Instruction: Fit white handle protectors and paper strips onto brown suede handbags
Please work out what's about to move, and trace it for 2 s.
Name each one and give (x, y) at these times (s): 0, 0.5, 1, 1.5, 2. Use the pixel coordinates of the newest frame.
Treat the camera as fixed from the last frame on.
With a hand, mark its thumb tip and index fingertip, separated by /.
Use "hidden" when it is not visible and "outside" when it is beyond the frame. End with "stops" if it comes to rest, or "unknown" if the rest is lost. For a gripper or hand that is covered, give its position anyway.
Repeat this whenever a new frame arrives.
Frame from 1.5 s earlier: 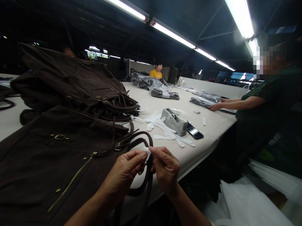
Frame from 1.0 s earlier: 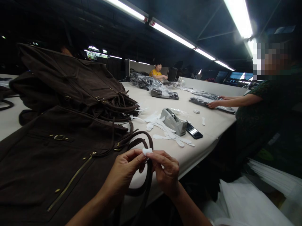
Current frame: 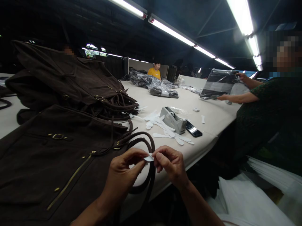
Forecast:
white serrated handle strip: (149, 158) (152, 161) (158, 159) (153, 154) (160, 155)
left hand: (148, 160)/(149, 158) (148, 161)/(152, 162) (151, 164)/(160, 163) (161, 153)/(155, 152) (157, 156)/(154, 153)
right hand: (154, 155)/(152, 158) (151, 160)/(154, 161) (159, 152)/(162, 158) (159, 151)/(161, 156) (173, 144)/(174, 149)

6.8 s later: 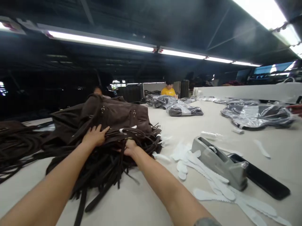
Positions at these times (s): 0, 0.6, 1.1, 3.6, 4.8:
brown suede handbag: (118, 119) (106, 124) (112, 124) (122, 121) (122, 121)
stack of brown suede handbags: (104, 149) (103, 152) (105, 150) (127, 144) (127, 144)
left hand: (110, 131)/(109, 124) (105, 138)/(103, 124) (89, 162)/(96, 141) outside unknown
right hand: (117, 137)/(114, 138) (128, 181)/(120, 156) (125, 161)/(115, 155) (78, 209)/(68, 214) (83, 206)/(76, 207)

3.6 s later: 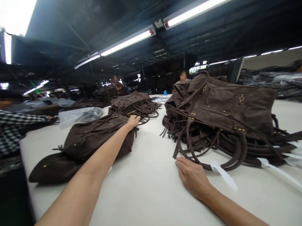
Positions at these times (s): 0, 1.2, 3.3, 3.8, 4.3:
brown suede handbag: (101, 135) (97, 140) (207, 192) hidden outside
left hand: (142, 118)/(140, 118) (87, 196)/(82, 178) (222, 188)/(249, 185) unknown
right hand: (182, 168)/(175, 165) (184, 168)/(178, 164) (197, 174)/(181, 170) unknown

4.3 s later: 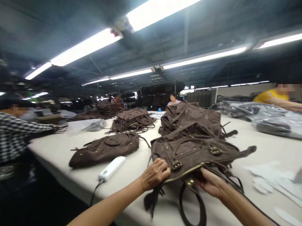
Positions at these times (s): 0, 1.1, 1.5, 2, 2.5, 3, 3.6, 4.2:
brown suede handbag: (193, 154) (189, 163) (186, 162) (179, 162) (182, 166) (195, 167) (215, 174) (186, 166)
left hand: (168, 173)/(170, 173) (219, 197)/(211, 187) (212, 202)/(211, 189) (191, 165)/(190, 163) (180, 161)/(177, 156) outside/(237, 220) outside (202, 153)/(207, 150)
right hand: (188, 164)/(187, 168) (236, 206)/(233, 200) (225, 198)/(230, 205) (231, 191)/(235, 196) (224, 201)/(227, 207) outside outside/(278, 207) (287, 199)/(294, 200)

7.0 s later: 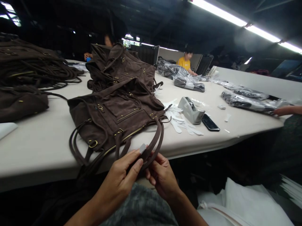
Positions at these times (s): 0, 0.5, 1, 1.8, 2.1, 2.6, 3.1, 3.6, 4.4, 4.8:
brown suede handbag: (116, 116) (124, 115) (124, 112) (121, 111) (122, 111) stops
white serrated handle strip: (143, 150) (171, 162) (162, 148) (167, 146) (169, 146) (170, 147) (167, 148) (166, 151) (166, 155) (166, 156)
left hand: (146, 160)/(151, 153) (160, 155)/(167, 145) (161, 147)/(159, 147) (165, 151)/(164, 146) (164, 143)/(163, 149) (170, 145)/(166, 153) (170, 148)/(165, 154) (168, 148)/(165, 156) (168, 153)/(163, 161) (167, 155)/(166, 161)
right hand: (149, 158)/(143, 151) (173, 161)/(171, 155) (167, 151)/(163, 149) (164, 148)/(167, 142) (171, 147)/(173, 138) (173, 147)/(170, 141) (169, 152)/(167, 141) (174, 155)/(167, 144) (168, 158)/(166, 154) (165, 160)/(167, 154)

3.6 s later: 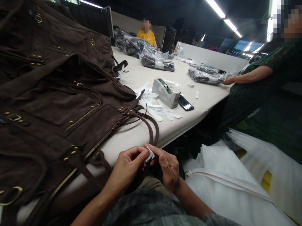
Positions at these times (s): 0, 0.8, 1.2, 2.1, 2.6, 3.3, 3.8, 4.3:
brown suede handbag: (54, 122) (54, 122) (55, 122) (54, 125) (49, 126) (55, 126) (41, 126) (14, 139)
white serrated handle strip: (150, 154) (150, 160) (151, 161) (154, 170) (163, 164) (164, 161) (168, 159) (175, 155)
left hand: (151, 149)/(150, 158) (153, 156)/(149, 167) (152, 160)/(152, 164) (160, 179)/(154, 184) (163, 156)/(155, 169) (157, 149)/(151, 160) (158, 156)/(157, 161) (164, 142)/(154, 156)
right hand: (159, 156)/(149, 146) (154, 163)/(150, 157) (151, 166)/(151, 158) (158, 179)/(161, 180) (166, 167)/(166, 172) (176, 154)/(171, 160) unknown

